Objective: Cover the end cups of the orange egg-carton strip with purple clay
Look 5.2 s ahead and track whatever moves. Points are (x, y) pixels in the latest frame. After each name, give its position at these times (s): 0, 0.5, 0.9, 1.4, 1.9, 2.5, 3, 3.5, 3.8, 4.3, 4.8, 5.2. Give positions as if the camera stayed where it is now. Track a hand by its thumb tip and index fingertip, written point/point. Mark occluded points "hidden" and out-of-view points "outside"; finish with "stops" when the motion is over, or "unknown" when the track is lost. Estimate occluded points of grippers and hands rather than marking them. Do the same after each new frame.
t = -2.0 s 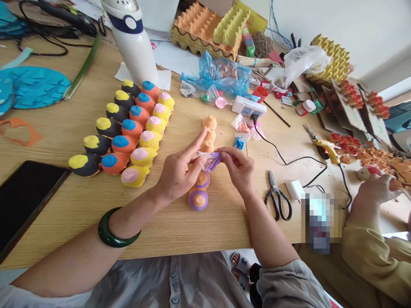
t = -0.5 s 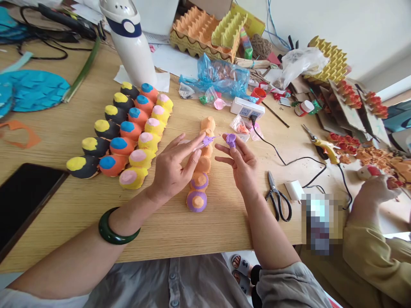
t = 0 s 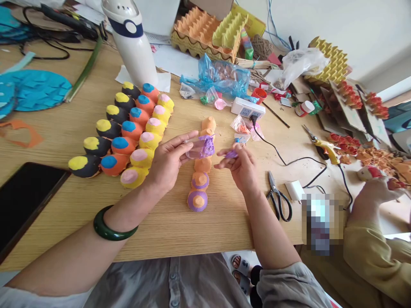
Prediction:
small clear plastic clay bag: (201, 147) (197, 147) (190, 150) (199, 153) (204, 143) (209, 149) (205, 151) (205, 152) (207, 149) (208, 148) (211, 152) (210, 151)
lump of purple clay: (231, 155) (226, 152) (225, 158) (226, 152) (231, 147) (235, 146) (230, 146) (213, 149) (228, 148) (228, 145) (229, 149) (231, 152)
left hand: (195, 142)/(198, 132) (191, 141)/(196, 135) (192, 147)/(201, 139) (196, 146)/(201, 139) (199, 145)/(197, 131) (210, 152)/(206, 131) (200, 149)/(201, 133) (200, 148)/(204, 139) (199, 147)/(203, 141) (200, 145)/(206, 140) (206, 151)/(208, 136) (209, 156)/(211, 131)
right hand: (236, 142)/(231, 150) (224, 148)/(223, 145) (225, 148)/(220, 149) (223, 151)/(220, 145) (230, 153)/(232, 139) (235, 151)/(230, 146) (236, 150)/(230, 143) (225, 158)/(217, 146) (225, 157)/(218, 145) (225, 153)/(226, 140) (223, 154)/(223, 144) (225, 153)/(225, 148)

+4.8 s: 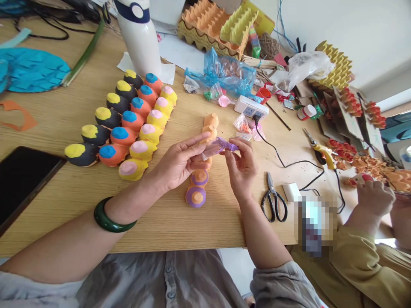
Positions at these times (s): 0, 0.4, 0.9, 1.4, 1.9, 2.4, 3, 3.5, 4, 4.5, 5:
small clear plastic clay bag: (213, 149) (212, 148) (209, 141) (210, 150) (215, 148) (217, 152) (213, 143) (215, 151) (213, 157) (212, 156) (207, 156)
lump of purple clay: (231, 147) (233, 150) (244, 144) (213, 152) (229, 139) (231, 146) (241, 140) (229, 148) (224, 151) (246, 143) (217, 154)
left hand: (208, 148)/(211, 132) (212, 153)/(214, 128) (211, 149)/(202, 119) (222, 162)/(208, 124) (203, 151)/(210, 132) (215, 163)/(221, 134) (204, 143)/(209, 133) (214, 147)/(213, 135) (217, 152)/(208, 128) (211, 147)/(204, 127) (208, 146)/(202, 126)
right hand: (226, 152)/(226, 142) (227, 151)/(227, 146) (248, 145)/(242, 137) (220, 159)/(212, 148) (223, 156)/(229, 133) (223, 153)/(228, 139) (244, 143)/(238, 136) (233, 149)/(227, 142) (226, 152)/(220, 146) (240, 150)/(234, 141) (226, 154)/(219, 146)

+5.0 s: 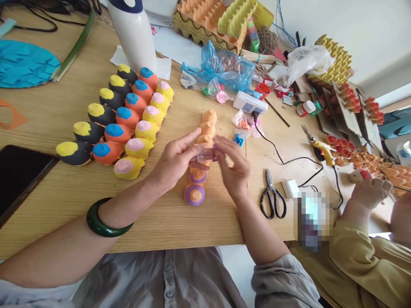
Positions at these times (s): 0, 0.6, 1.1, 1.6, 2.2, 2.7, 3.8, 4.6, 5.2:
small clear plastic clay bag: (206, 153) (208, 148) (203, 151) (208, 141) (203, 145) (206, 146) (204, 145) (212, 149) (202, 144)
lump of purple clay: (217, 151) (233, 143) (211, 147) (231, 146) (229, 147) (238, 146) (234, 144) (225, 149) (228, 145)
left hand: (207, 143)/(202, 123) (201, 140)/(197, 122) (200, 142)/(205, 131) (205, 148)/(206, 125) (197, 139)/(196, 127) (200, 141)/(201, 127) (195, 143)/(204, 134) (216, 161)/(218, 129) (195, 147)/(203, 126)
right hand: (226, 151)/(219, 143) (236, 147)/(231, 136) (220, 150)/(217, 142) (225, 146)/(223, 139) (225, 147)/(223, 139) (224, 154)/(222, 139) (240, 138)/(231, 133) (215, 151)/(214, 137) (223, 147)/(224, 135)

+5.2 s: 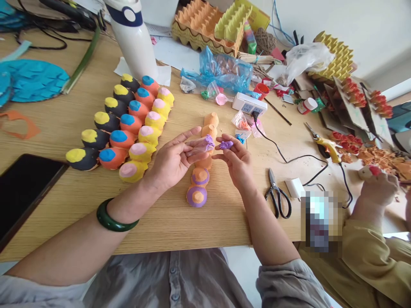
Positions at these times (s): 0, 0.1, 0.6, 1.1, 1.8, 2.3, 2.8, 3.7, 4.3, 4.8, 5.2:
lump of purple clay: (226, 145) (224, 144) (236, 144) (217, 148) (245, 140) (235, 139) (214, 143) (236, 141) (222, 146) (225, 142) (208, 143)
left hand: (194, 149)/(201, 128) (195, 148)/(202, 129) (201, 144)/(201, 127) (207, 153)/(208, 129) (203, 150)/(207, 126) (202, 148)/(207, 125) (196, 147)/(204, 132) (197, 145)/(204, 130) (209, 150)/(206, 126) (203, 148)/(206, 135) (195, 151)/(203, 133)
right hand: (221, 147)/(222, 136) (222, 146)/(223, 136) (227, 147)/(227, 132) (223, 148)/(218, 139) (239, 145)/(235, 132) (234, 146)/(233, 130) (223, 149)/(219, 130) (231, 151)/(231, 129) (223, 153)/(218, 135) (225, 155)/(220, 131) (211, 156)/(208, 135)

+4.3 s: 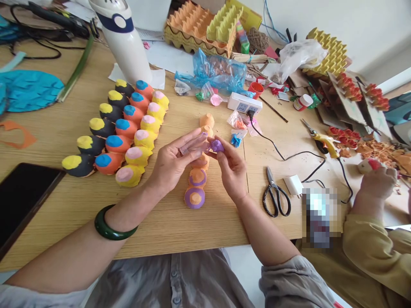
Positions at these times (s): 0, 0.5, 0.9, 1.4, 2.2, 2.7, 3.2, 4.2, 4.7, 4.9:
small clear plastic clay bag: (195, 144) (197, 151) (195, 149) (198, 148) (196, 150) (192, 147) (192, 149) (194, 144) (192, 145) (188, 148)
lump of purple clay: (217, 146) (219, 142) (203, 144) (213, 147) (211, 150) (210, 148) (211, 147) (213, 146) (235, 139) (216, 146)
left hand: (204, 151)/(201, 127) (199, 149)/(202, 136) (191, 153)/(199, 134) (201, 150)/(199, 140) (203, 152)/(198, 145) (192, 144)/(193, 142) (194, 147)/(198, 141) (201, 141)/(191, 148) (202, 142)/(193, 142) (198, 148)/(192, 136)
right hand: (218, 153)/(213, 135) (220, 155)/(214, 131) (207, 157)/(202, 136) (212, 153)/(205, 140) (206, 154)/(202, 148) (214, 155)/(206, 140) (209, 158)/(202, 141) (218, 155)/(214, 135) (228, 146)/(228, 130) (219, 147)/(212, 137)

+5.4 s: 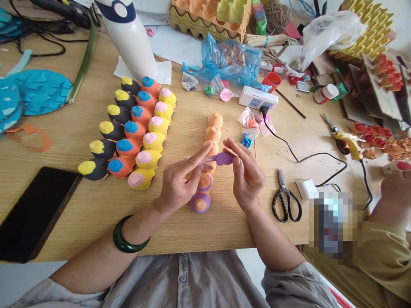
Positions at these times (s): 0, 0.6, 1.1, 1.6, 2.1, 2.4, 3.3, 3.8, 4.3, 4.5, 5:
small clear plastic clay bag: (204, 161) (201, 163) (200, 162) (196, 162) (196, 168) (198, 167) (194, 156) (194, 158) (189, 151) (190, 154) (191, 158)
lump of purple clay: (223, 158) (207, 163) (244, 153) (230, 153) (213, 160) (225, 157) (221, 160) (208, 164) (225, 155) (218, 162) (218, 166)
left hand: (204, 165)/(212, 144) (199, 164)/(210, 144) (199, 166)/(201, 139) (196, 155)/(195, 134) (202, 155)/(201, 143) (203, 155)/(203, 147) (192, 149)/(193, 143) (196, 151)/(197, 143) (200, 153)/(193, 138) (203, 158)/(192, 138) (206, 160)/(196, 144)
right hand: (228, 161)/(222, 143) (218, 163)/(210, 151) (234, 158)/(226, 141) (233, 159)/(227, 139) (220, 168)/(212, 148) (221, 171)/(219, 148) (219, 174)/(217, 150) (214, 168)/(209, 148) (225, 163)/(221, 143) (210, 162)/(207, 156) (205, 164)/(206, 164)

